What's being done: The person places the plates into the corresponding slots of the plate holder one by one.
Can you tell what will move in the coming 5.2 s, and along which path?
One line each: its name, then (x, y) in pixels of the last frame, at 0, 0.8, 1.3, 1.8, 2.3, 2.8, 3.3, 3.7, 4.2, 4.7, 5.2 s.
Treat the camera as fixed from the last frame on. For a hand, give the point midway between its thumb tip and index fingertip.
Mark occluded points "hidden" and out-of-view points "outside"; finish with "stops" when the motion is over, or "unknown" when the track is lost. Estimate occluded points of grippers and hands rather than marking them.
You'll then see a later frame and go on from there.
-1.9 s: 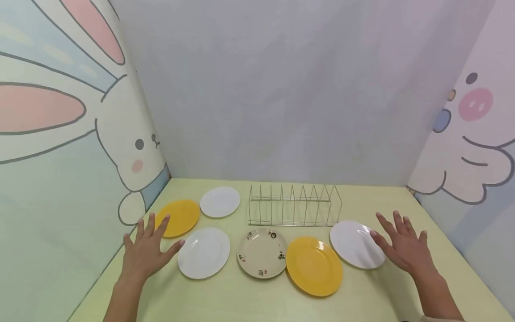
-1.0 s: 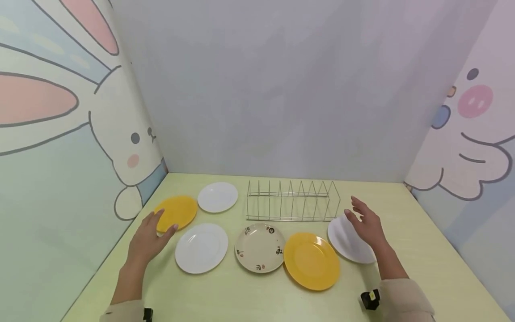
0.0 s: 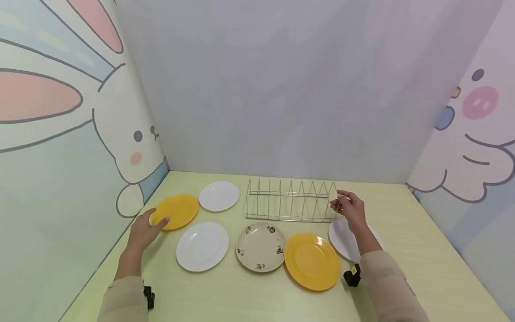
small yellow plate: (175, 212) (175, 212) (176, 213) (174, 214) (166, 217) (168, 209) (186, 200) (204, 193) (216, 189) (225, 183) (236, 180)
left hand: (157, 217) (153, 222) (156, 226) (149, 225) (143, 225) (146, 218) (163, 207) (181, 201) (195, 196) (206, 191) (217, 187)

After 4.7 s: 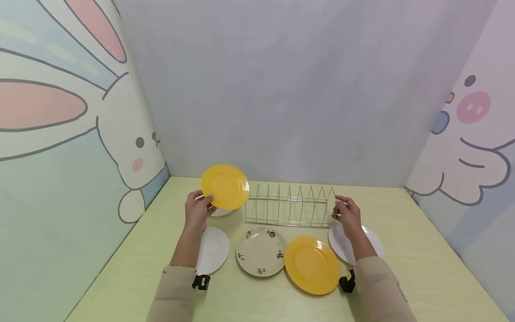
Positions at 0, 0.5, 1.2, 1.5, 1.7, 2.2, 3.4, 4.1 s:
small yellow plate: (225, 187) (236, 185) (240, 183) (236, 178) (239, 180) (240, 183) (250, 199) (250, 200)
left hand: (206, 195) (217, 192) (223, 189) (224, 187) (227, 190) (231, 193) (246, 209) (244, 207)

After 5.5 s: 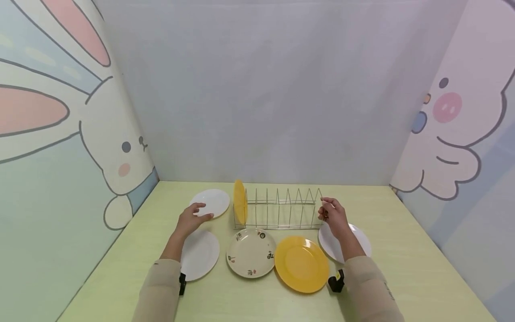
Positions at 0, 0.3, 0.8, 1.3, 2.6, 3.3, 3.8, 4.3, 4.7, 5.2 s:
small white plate: (211, 203) (211, 203) (211, 203) (209, 203) (200, 196) (199, 197) (200, 193) (205, 184) (211, 178) (225, 180)
left hand: (206, 212) (199, 211) (189, 209) (189, 213) (180, 204) (179, 205) (180, 203) (184, 196) (191, 191) (207, 191)

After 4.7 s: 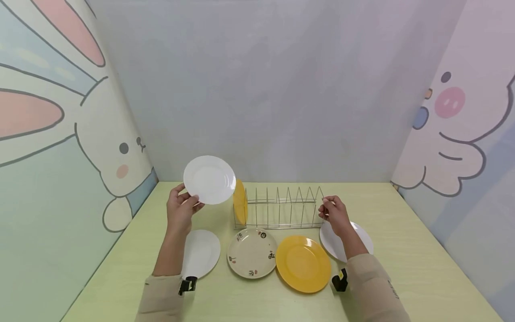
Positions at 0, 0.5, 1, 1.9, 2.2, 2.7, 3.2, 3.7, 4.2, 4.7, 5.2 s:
small white plate: (209, 180) (225, 181) (234, 183) (242, 190) (244, 194) (248, 201) stops
left hand: (190, 192) (207, 192) (220, 193) (233, 198) (236, 201) (242, 207) (244, 209) (244, 213) (234, 221) (223, 227) (210, 234)

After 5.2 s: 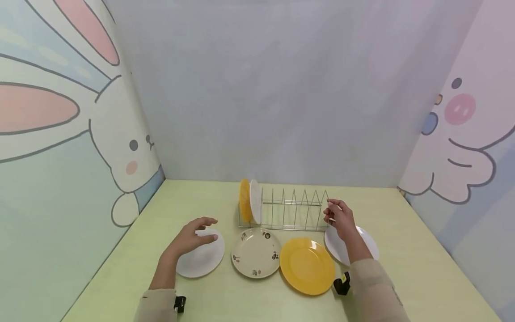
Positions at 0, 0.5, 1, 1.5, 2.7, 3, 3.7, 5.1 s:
larger white plate: (200, 254) (200, 254) (200, 254) (198, 252) (196, 249) (195, 241) (199, 234) (214, 207)
left hand: (215, 232) (199, 234) (187, 237) (181, 240) (174, 242) (171, 237) (176, 232) (188, 214)

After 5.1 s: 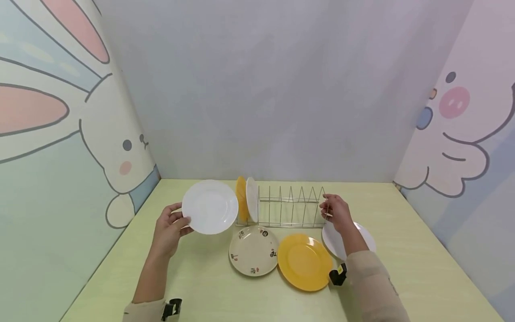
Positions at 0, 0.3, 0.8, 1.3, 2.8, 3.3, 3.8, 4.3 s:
larger white plate: (210, 207) (220, 202) (232, 195) (239, 188) (258, 192) (263, 200) stops
left hand: (185, 214) (194, 209) (207, 202) (220, 196) (251, 202) (256, 208) (259, 209) (259, 211)

